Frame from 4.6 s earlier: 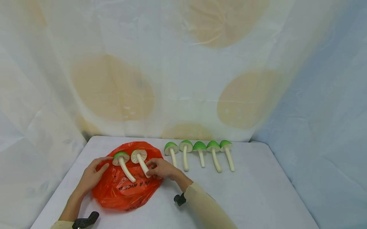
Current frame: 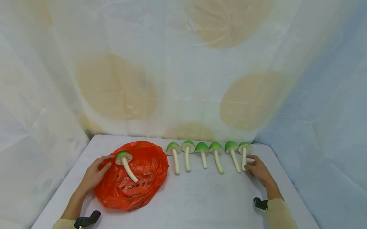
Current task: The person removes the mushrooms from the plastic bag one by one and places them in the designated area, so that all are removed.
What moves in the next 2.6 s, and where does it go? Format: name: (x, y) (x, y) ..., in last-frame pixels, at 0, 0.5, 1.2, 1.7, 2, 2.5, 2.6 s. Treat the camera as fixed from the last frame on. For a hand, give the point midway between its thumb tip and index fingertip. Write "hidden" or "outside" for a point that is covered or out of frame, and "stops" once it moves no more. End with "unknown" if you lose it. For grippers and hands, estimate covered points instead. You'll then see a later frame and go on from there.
right hand: (247, 161) (247, 161) (247, 161) (241, 152) (224, 147) (180, 151) (173, 153)

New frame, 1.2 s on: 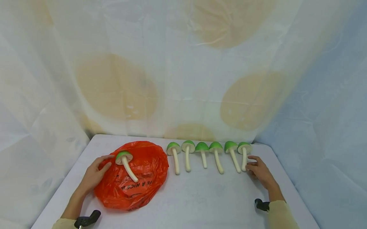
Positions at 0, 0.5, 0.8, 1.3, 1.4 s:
right hand: (248, 161) (242, 152) (224, 147) (181, 151) (173, 153)

